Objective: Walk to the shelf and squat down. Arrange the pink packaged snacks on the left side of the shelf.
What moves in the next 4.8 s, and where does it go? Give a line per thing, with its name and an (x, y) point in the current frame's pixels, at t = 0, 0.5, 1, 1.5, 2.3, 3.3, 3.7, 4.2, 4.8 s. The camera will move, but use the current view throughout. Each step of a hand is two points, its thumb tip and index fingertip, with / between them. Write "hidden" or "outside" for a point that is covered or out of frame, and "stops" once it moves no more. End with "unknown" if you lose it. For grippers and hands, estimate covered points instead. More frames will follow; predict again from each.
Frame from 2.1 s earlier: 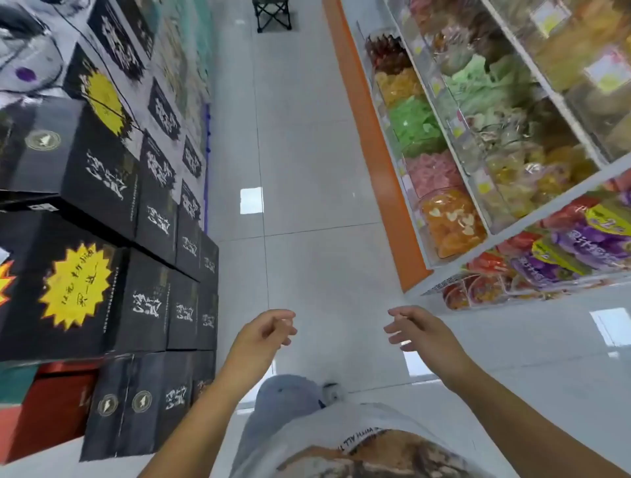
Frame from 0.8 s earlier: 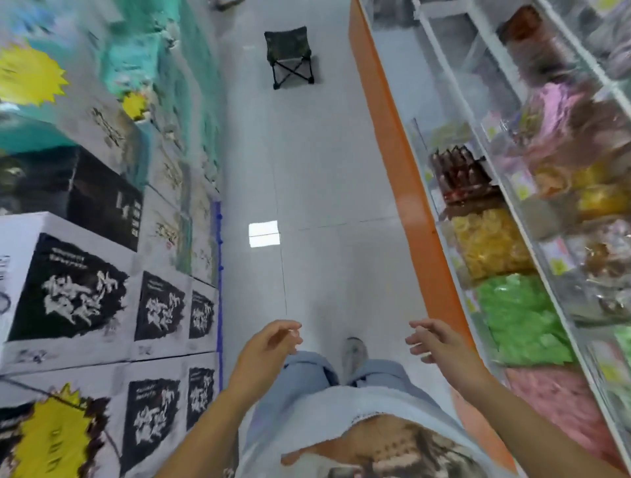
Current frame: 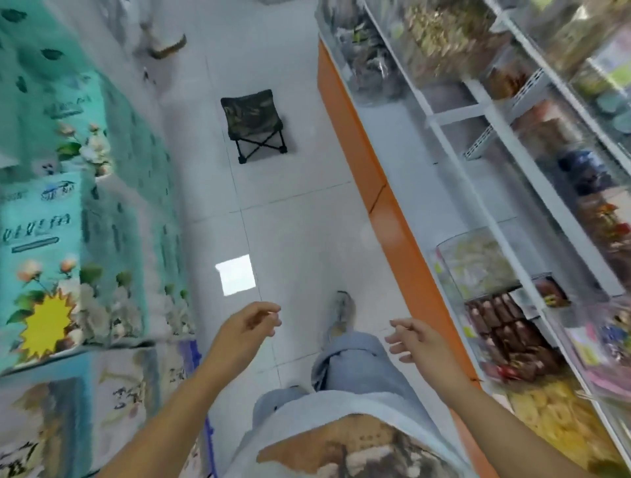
pink and white snack packet: hidden hidden hidden hidden hidden (382, 56) (382, 56) (367, 61) (350, 22)
clear packet with green plum print: hidden hidden hidden hidden hidden (357, 31) (351, 26) (345, 8) (345, 8)
left hand: (273, 317)/(281, 312) (277, 136)/(283, 133) (241, 31)/(246, 31) outside outside (342, 21)/(355, 14) (336, 27)/(348, 18) (338, 24)/(351, 21) (334, 22)/(347, 4)
right hand: (396, 326)/(389, 325) (367, 122)/(361, 126) (318, 38)/(313, 37) (341, 23)/(337, 24) outside (352, 37)/(352, 38) (350, 39)/(353, 42) (352, 50)/(360, 37) (340, 16)/(342, 13)

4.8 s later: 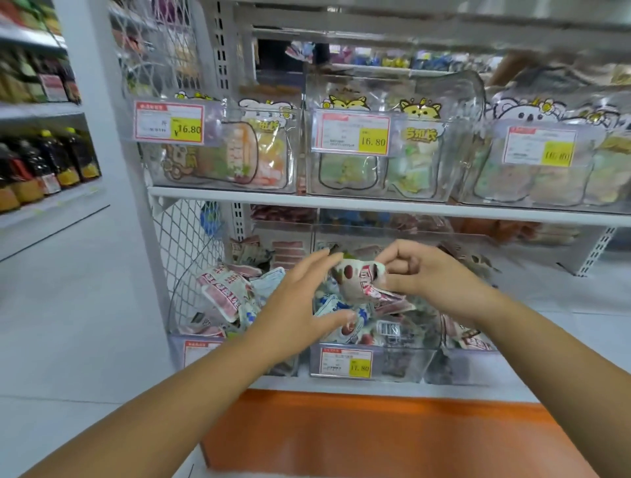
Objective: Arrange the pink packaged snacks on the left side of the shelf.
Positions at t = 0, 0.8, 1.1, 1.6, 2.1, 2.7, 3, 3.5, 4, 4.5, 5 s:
pink and white snack packet: (358, 278) (262, 286) (259, 287) (254, 288) (249, 290) hidden hidden hidden hidden hidden hidden
pink and white snack packet: hidden hidden (385, 268) (388, 276) (393, 279) (280, 261) (269, 266) (250, 274) stops
pink and white snack packet: hidden (381, 292) (381, 292) (381, 292) (381, 292) (381, 292) (381, 292) (366, 286) (393, 262) outside outside
left hand: (355, 313)/(346, 250) (257, 279)/(248, 249) (308, 266)/(306, 252) (324, 294)/(328, 266) (340, 309)/(338, 259) (275, 258)/(275, 233) (296, 265)/(293, 238) (319, 288)/(326, 271) (336, 288)/(331, 249) (289, 258)/(296, 242) (325, 306)/(325, 274)
right hand: (376, 283)/(374, 273) (354, 249)/(341, 246) (399, 266)/(386, 260) (386, 282)/(381, 278) (399, 260)/(404, 265) (388, 264)/(380, 263) (384, 290)/(375, 285) (371, 304)/(356, 270) (400, 272)/(398, 235) (355, 275)/(352, 268) (370, 300)/(370, 286)

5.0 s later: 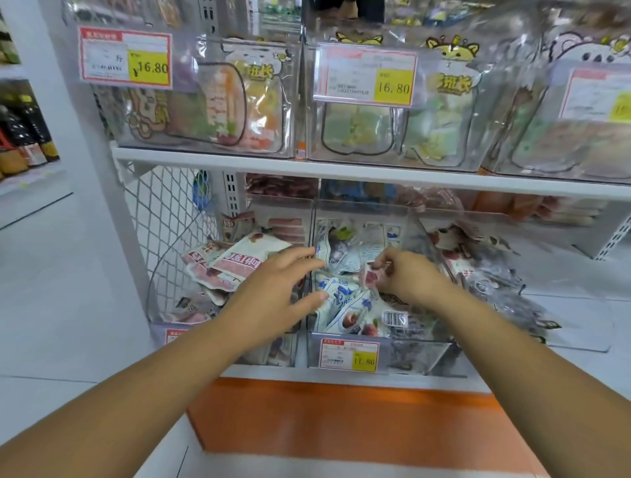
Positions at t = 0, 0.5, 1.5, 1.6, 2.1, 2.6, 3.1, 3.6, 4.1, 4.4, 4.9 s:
pink and white snack packet: outside outside outside outside outside outside (285, 333) (270, 248) (254, 244) (254, 244) hidden
pink and white snack packet: (373, 278) (396, 247) (274, 275) stops
pink and white snack packet: hidden hidden (403, 305) (403, 305) (403, 305) (403, 305) (403, 305) (403, 305) (390, 295) (408, 265) (308, 234)
left hand: (327, 292)/(328, 256) (347, 280)/(338, 226) (300, 356)/(312, 329) (298, 432)/(313, 398) outside outside/(293, 469) (278, 320)/(275, 308) (266, 232)/(270, 225) (325, 274)/(328, 254) (340, 279)/(339, 236) (302, 233)/(307, 208)
right hand: (376, 285)/(377, 269) (429, 248)/(428, 220) (325, 350)/(326, 351) (320, 414)/(318, 415) outside outside (359, 351)/(356, 312) (408, 287)/(393, 284) (403, 298)/(379, 287) (409, 236)/(395, 206) (368, 241)/(359, 230)

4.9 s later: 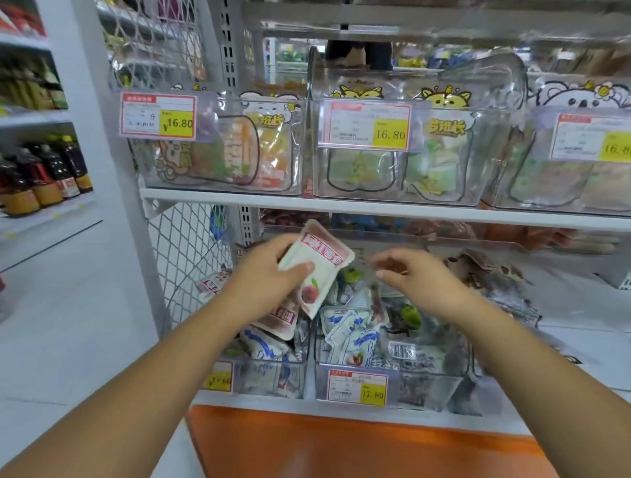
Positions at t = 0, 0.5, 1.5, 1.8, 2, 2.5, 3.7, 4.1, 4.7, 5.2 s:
pink and white snack packet: (315, 266) (282, 280) (283, 294) stops
pink and white snack packet: (379, 304) (380, 297) (254, 251) (247, 253) (237, 271) stops
clear packet with green plum print: (354, 279) (354, 279) (354, 279) (350, 297) (361, 284) (530, 297) (546, 311) hidden hidden hidden
clear packet with green plum print: (408, 318) (408, 318) (408, 318) (408, 318) (408, 318) (408, 318) (427, 279) (508, 307) (509, 294) (499, 325)
clear packet with green plum print: (402, 352) (402, 352) (402, 352) (402, 352) (402, 352) (402, 352) (402, 352) (417, 354) (415, 360) (411, 349)
left hand: (310, 265)/(315, 240) (295, 297)/(297, 257) (256, 270)/(246, 234) (286, 275)/(282, 256) (333, 289)/(329, 257) (343, 301)/(342, 270) (414, 361)/(408, 328) (411, 344)/(406, 340) (417, 327)/(419, 290) (406, 357)/(405, 317)
right hand: (375, 272)/(366, 261) (386, 307)/(378, 290) (382, 274)/(377, 259) (347, 303)/(343, 276) (372, 290)/(358, 263) (517, 302)/(524, 280) (419, 292)/(421, 243) (504, 313)/(505, 279) (505, 269)/(537, 250) (477, 308)/(469, 283)

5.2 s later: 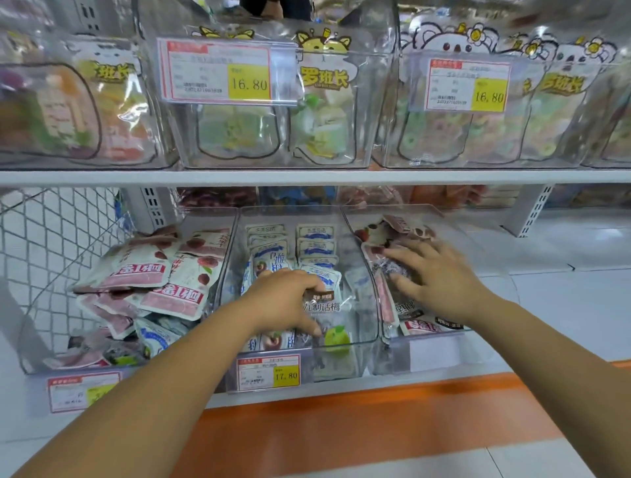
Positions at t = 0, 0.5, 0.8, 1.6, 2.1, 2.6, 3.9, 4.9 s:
clear packet with green plum print: (327, 322) (341, 263) (411, 265) (376, 252) hidden hidden hidden hidden
bunch of blue and white snack packets: (158, 336) (158, 336) (158, 336) (158, 336) (158, 336) (158, 336) (181, 274) (293, 261)
left hand: (325, 330)/(325, 290) (336, 275)/(338, 232) (283, 281)/(287, 246) (229, 309)/(229, 249) (165, 320)/(171, 260) (115, 323)/(114, 264) (152, 292)/(147, 244) (132, 317)/(145, 283)
right hand: (389, 272)/(384, 248) (352, 275)/(357, 202) (427, 237)/(421, 230) (280, 316)/(273, 276) (283, 272)/(276, 257) (176, 286)/(143, 256) (214, 246)/(194, 248) (289, 254)/(297, 234)

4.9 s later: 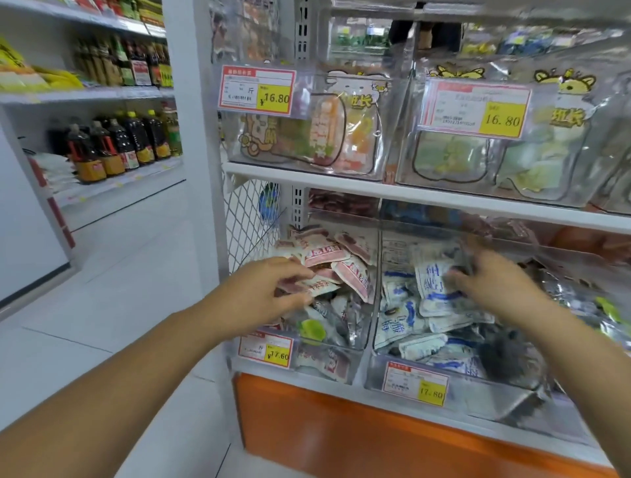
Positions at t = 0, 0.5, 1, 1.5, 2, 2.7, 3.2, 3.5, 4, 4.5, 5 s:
blue and white snack packet: hidden (322, 310) (321, 284) (436, 284) hidden hidden hidden hidden hidden hidden hidden
blue and white snack packet: hidden hidden hidden hidden (335, 304) (328, 291) (341, 272) (429, 265) hidden hidden hidden
clear packet with green plum print: (315, 328) (315, 328) (315, 328) (315, 328) (315, 328) (315, 328) (315, 328) (315, 328) (306, 325) (339, 279) (516, 298)
clear packet with green plum print: (353, 317) (353, 317) (353, 317) (353, 317) (353, 317) (353, 317) (353, 317) (353, 317) (349, 322) (454, 287) (569, 316)
left hand: (312, 298)/(321, 271) (283, 323)/(290, 310) (293, 325)/(298, 300) (311, 330)/(320, 314) (300, 319)/(306, 297) (315, 302)/(312, 260) (333, 276)/(338, 262) (315, 316)/(325, 291) (300, 312)/(306, 311) (341, 255)/(347, 252) (512, 275)/(521, 272)
right hand: (442, 275)/(447, 257) (310, 317)/(315, 315) (317, 278)/(327, 282) (434, 270)/(441, 241) (341, 301)/(331, 295) (334, 287)/(330, 284) (353, 278)/(344, 252) (443, 259)/(440, 244) (354, 311)/(332, 310) (460, 292)/(451, 266) (610, 312)/(602, 294)

